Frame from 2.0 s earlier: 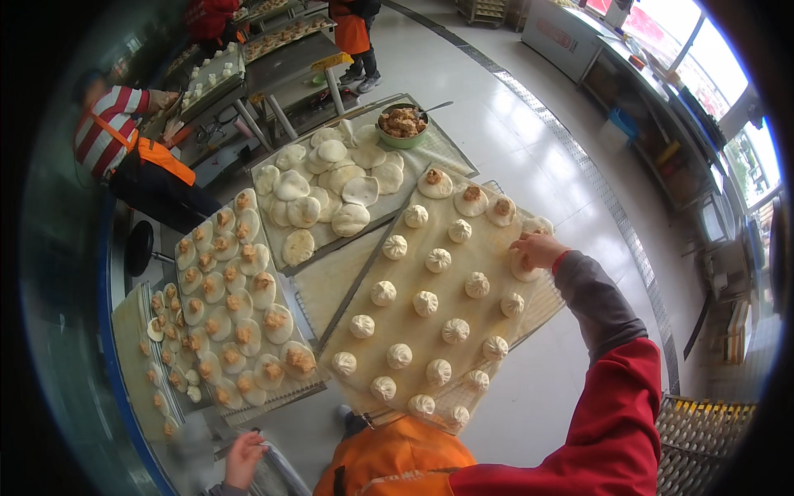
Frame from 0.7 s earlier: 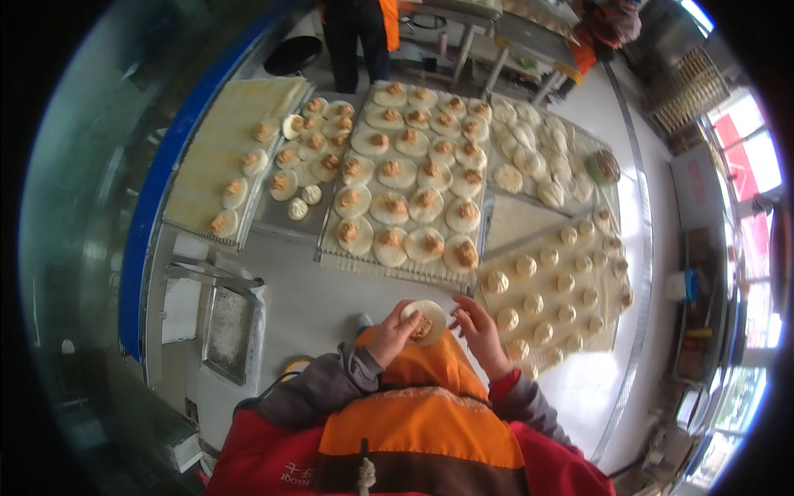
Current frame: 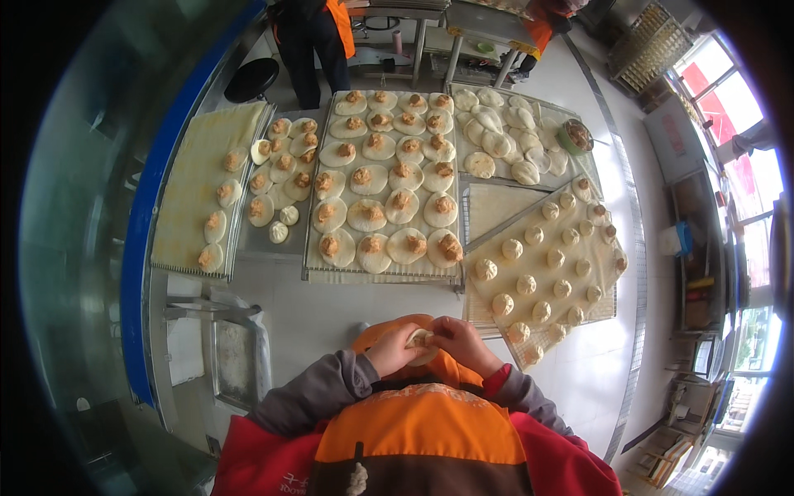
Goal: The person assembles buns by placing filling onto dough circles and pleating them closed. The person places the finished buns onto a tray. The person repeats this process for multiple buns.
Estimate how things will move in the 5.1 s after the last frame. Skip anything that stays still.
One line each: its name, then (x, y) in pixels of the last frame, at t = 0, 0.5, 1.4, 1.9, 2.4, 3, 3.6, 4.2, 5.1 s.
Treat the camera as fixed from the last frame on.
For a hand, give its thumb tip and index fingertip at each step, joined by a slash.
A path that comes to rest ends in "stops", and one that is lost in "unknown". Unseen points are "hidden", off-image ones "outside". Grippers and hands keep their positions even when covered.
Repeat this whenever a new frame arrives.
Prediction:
white dough bun with filling: (421, 342) (426, 355) (427, 353) (424, 351) (428, 348) (427, 341) (429, 333) (432, 337) (437, 338)
left hand: (423, 346)/(426, 329) (429, 355)/(441, 338) (429, 345)/(444, 333) (431, 344)/(438, 339) (429, 340)/(442, 330) (434, 340)/(444, 330) (433, 336)/(439, 318) (435, 331)/(443, 323) (432, 317)/(441, 320)

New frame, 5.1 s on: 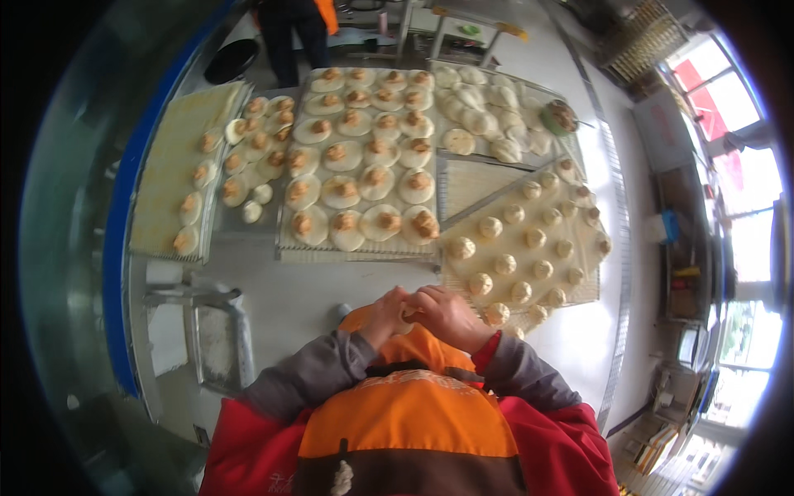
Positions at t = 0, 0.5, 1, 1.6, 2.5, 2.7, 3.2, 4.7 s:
white dough bun with filling: (407, 317) (402, 316) (401, 308) (403, 320) (549, 267) (584, 240) (584, 233) (584, 233)
left hand: (405, 296)/(415, 300) (395, 291)/(408, 300) (401, 297)/(410, 294) (393, 279)/(411, 309) (493, 265)/(496, 277) (437, 290)/(443, 299) (320, 303)/(318, 306) (353, 293)/(348, 278)
right hand: (415, 318)/(412, 307) (418, 318)/(418, 309) (417, 310)/(419, 308) (416, 320)/(414, 313) (543, 275)/(553, 259) (575, 245)/(585, 236) (525, 275)/(516, 268) (347, 258)/(344, 261)

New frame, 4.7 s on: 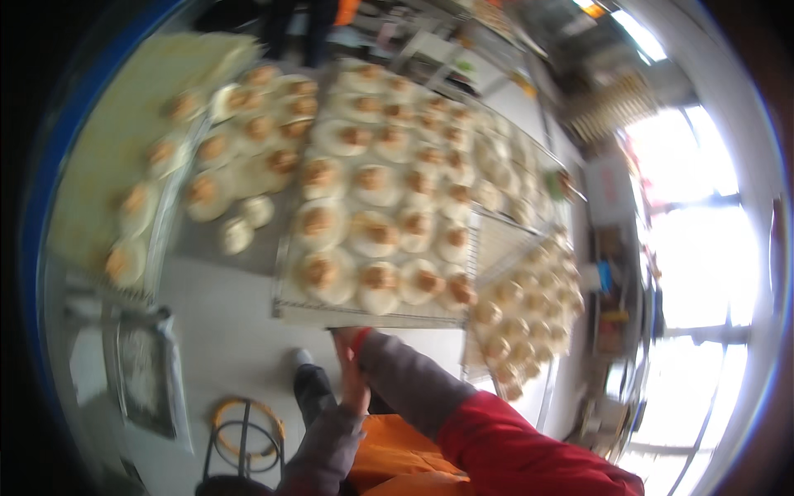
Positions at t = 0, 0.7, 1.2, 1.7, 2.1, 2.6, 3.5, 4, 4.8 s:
white dough bun with filling: (576, 303) (576, 303) (560, 302) (562, 306) (566, 306) (578, 333) (576, 336) (570, 348) (563, 361)
left hand: (353, 353)/(343, 332) (260, 331)/(250, 319) (539, 347)/(541, 333) (561, 314)/(563, 299) (563, 311)/(567, 295) (586, 324)/(581, 319) (579, 326)/(576, 324) (577, 337)/(574, 333) (574, 361)/(567, 356)
right hand: (331, 302)/(323, 304) (505, 395)/(487, 378) (566, 294)/(564, 286) (570, 301)/(569, 298) (572, 304)/(568, 300) (583, 321)/(576, 319) (586, 329)/(581, 328) (578, 335)/(572, 338) (576, 358)/(574, 355)

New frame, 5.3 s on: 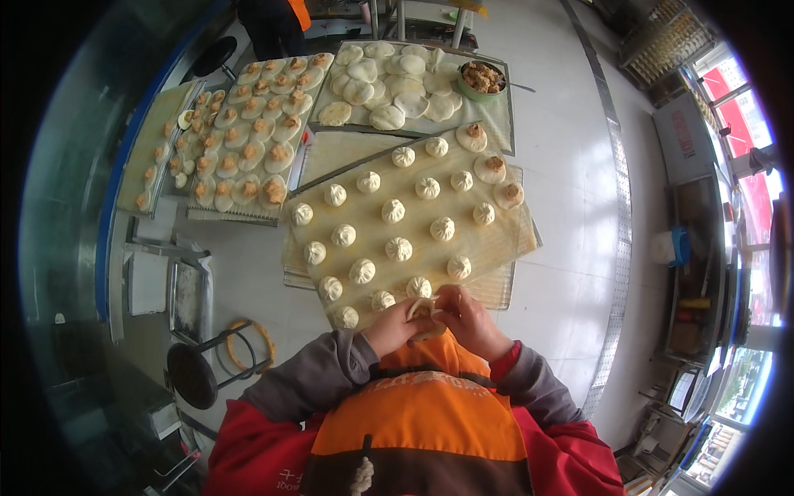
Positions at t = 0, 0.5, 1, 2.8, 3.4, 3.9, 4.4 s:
white dough bun with filling: (424, 315) (423, 317) (423, 324) (409, 306) (411, 304) (415, 310) (410, 318)
left hand: (430, 318)/(432, 309) (426, 315)/(432, 307) (423, 319)/(437, 308) (399, 304)/(396, 281) (403, 305)/(409, 290) (405, 289)/(419, 293) (398, 286)/(418, 304)
right hand: (439, 313)/(438, 303) (435, 313)/(431, 303) (434, 316)/(429, 310) (412, 305)/(411, 295) (415, 310)/(409, 298) (418, 307)/(414, 300) (416, 312)/(412, 306)

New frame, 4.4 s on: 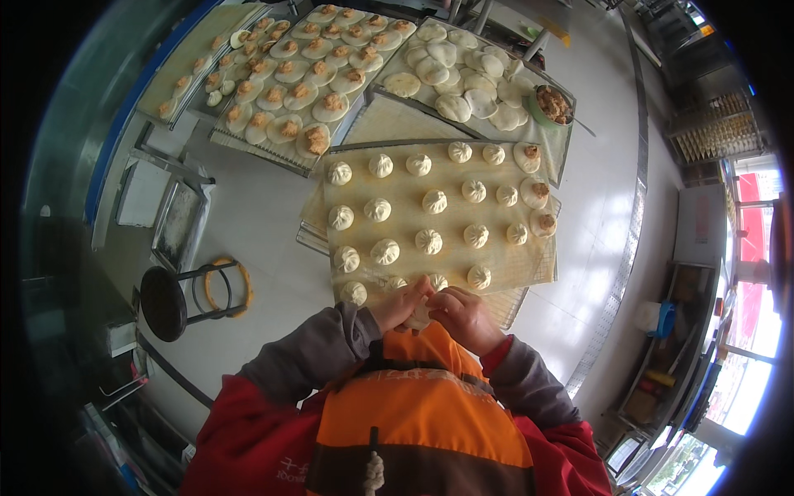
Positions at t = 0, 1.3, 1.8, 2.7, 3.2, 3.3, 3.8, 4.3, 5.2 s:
white dough bun with filling: (419, 312) (406, 304) (438, 310) (516, 273) stops
white dough bun with filling: (543, 224) (543, 224) (543, 224) (543, 224) (534, 226) (533, 228) (534, 224) (544, 236) (495, 260)
left hand: (422, 279)/(433, 301) (399, 272)/(417, 298) (440, 278)/(446, 308) (510, 249)/(510, 244) (530, 225)/(518, 210) (530, 226)/(515, 213) (538, 227)/(520, 211) (542, 240)/(551, 221) (492, 260)/(499, 255)
right hand: (436, 311)/(435, 305) (417, 311)/(418, 305) (448, 317)/(450, 306) (521, 284)/(534, 265) (533, 273)/(535, 271) (538, 270)/(537, 266) (538, 227)/(535, 215) (544, 234)/(541, 229) (500, 261)/(496, 256)

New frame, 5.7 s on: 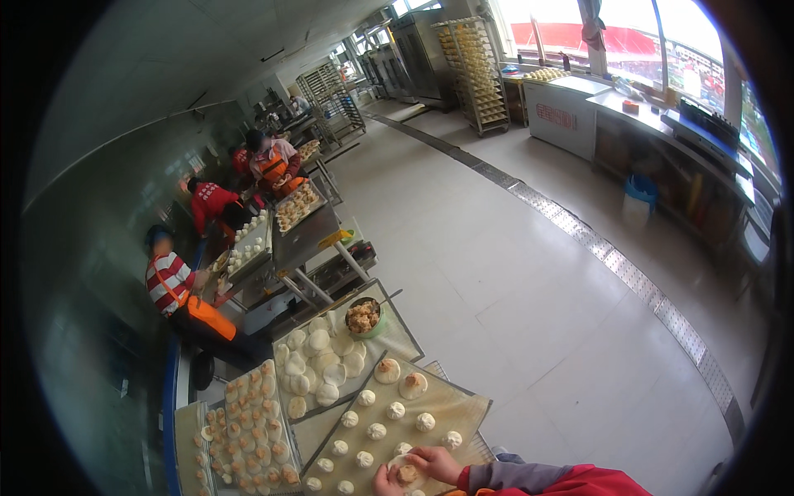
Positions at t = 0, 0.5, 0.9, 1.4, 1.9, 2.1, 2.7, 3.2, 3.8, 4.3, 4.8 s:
white dough bun with filling: (406, 472) (399, 475) (397, 474) (432, 476) (434, 490) outside outside outside outside outside (413, 489)
left hand: (380, 467)/(394, 462) (392, 466)/(404, 460) (403, 464)/(403, 459) (435, 481)/(432, 471) (440, 487)/(439, 480) (436, 495)/(442, 489) outside/(444, 490) (412, 494)/(420, 485) (413, 495)/(420, 483) (429, 490)/(426, 477) (412, 484)/(419, 478)
right hand: (408, 457)/(405, 457) (405, 464)/(403, 462) (411, 470)/(409, 469) (439, 471)/(435, 466) (433, 483)/(430, 479) (427, 492)/(423, 489) outside (412, 495)/(408, 492) (418, 495)/(411, 491) (416, 495)/(406, 492) (408, 489)/(402, 486)

